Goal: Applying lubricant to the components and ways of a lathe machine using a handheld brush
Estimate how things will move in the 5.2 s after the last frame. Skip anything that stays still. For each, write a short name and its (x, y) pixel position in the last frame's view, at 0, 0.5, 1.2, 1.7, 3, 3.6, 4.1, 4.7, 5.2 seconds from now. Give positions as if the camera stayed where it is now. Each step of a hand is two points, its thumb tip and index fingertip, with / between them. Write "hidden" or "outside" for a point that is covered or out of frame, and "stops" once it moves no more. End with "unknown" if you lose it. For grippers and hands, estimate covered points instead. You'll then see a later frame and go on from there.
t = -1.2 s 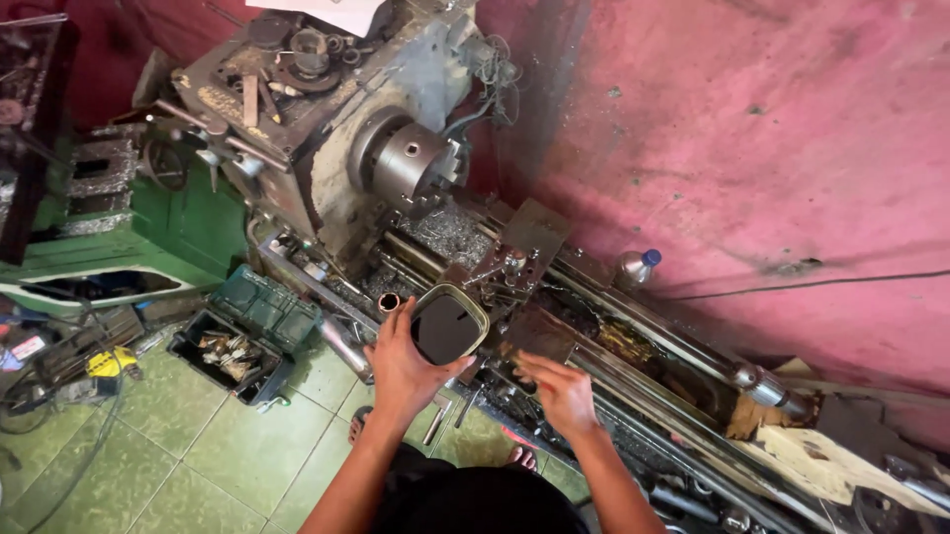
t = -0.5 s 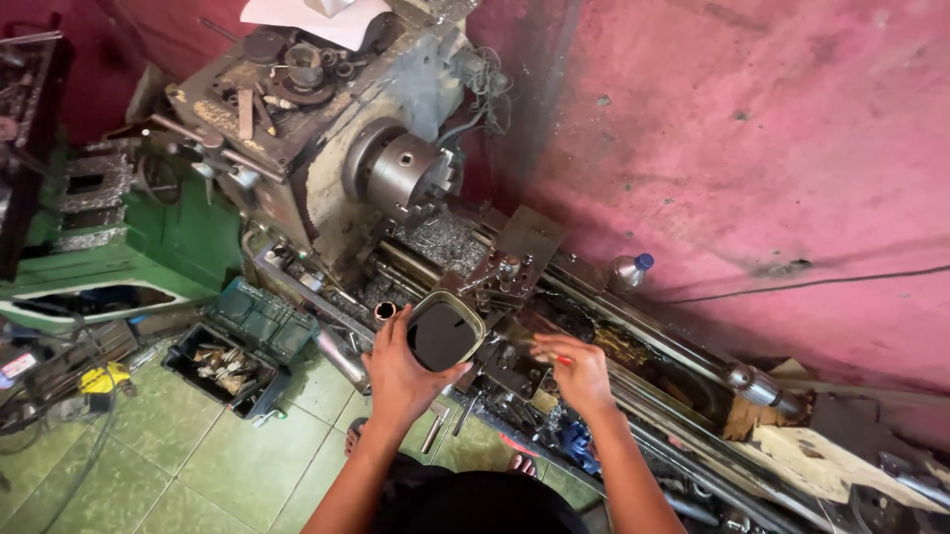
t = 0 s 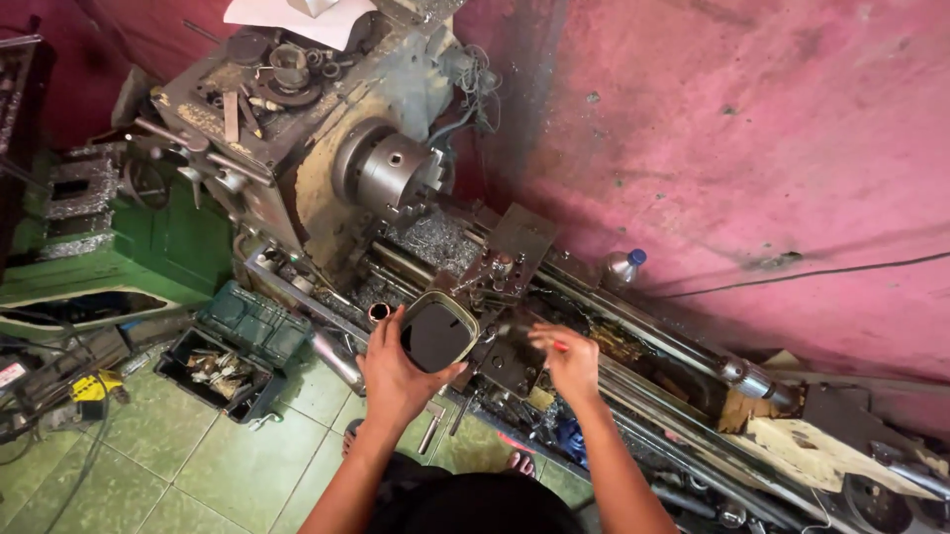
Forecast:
small paintbrush with red-tipped handle: (531, 335) (541, 350) (542, 332) (541, 336) (556, 311) (548, 285) (555, 297) (555, 279) (550, 269)
right hand: (545, 342)/(531, 337) (544, 354)/(541, 349) (557, 325)/(556, 328) (561, 335)/(558, 331) (571, 299)/(570, 302) (559, 272)/(556, 278) (569, 281)/(568, 285) (582, 272)/(578, 280) (560, 256)/(562, 266)

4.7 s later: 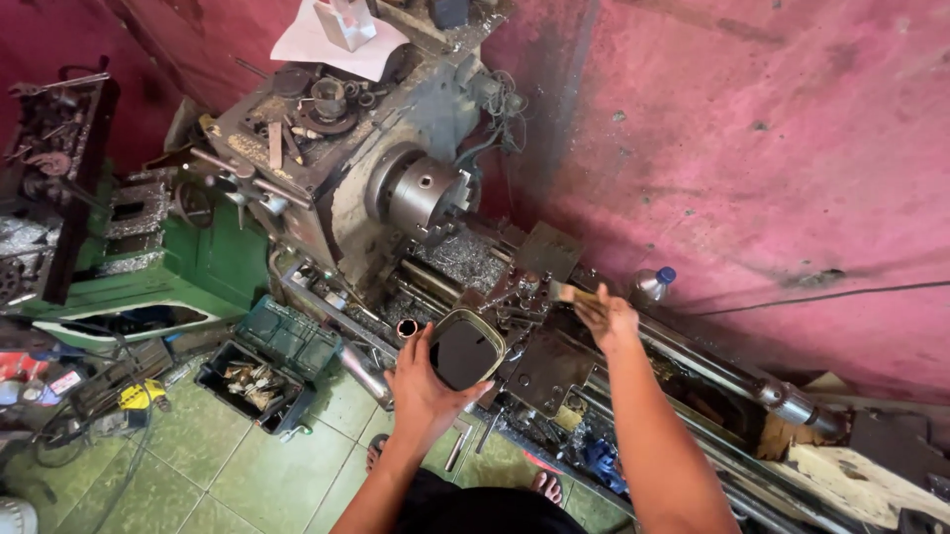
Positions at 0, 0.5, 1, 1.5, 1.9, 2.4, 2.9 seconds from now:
right hand: (610, 292)/(606, 300) (587, 275)/(589, 285) (583, 273)/(596, 278) (576, 277)/(590, 280) (576, 276)/(580, 280) (596, 274)/(607, 281) (606, 275)/(616, 281)

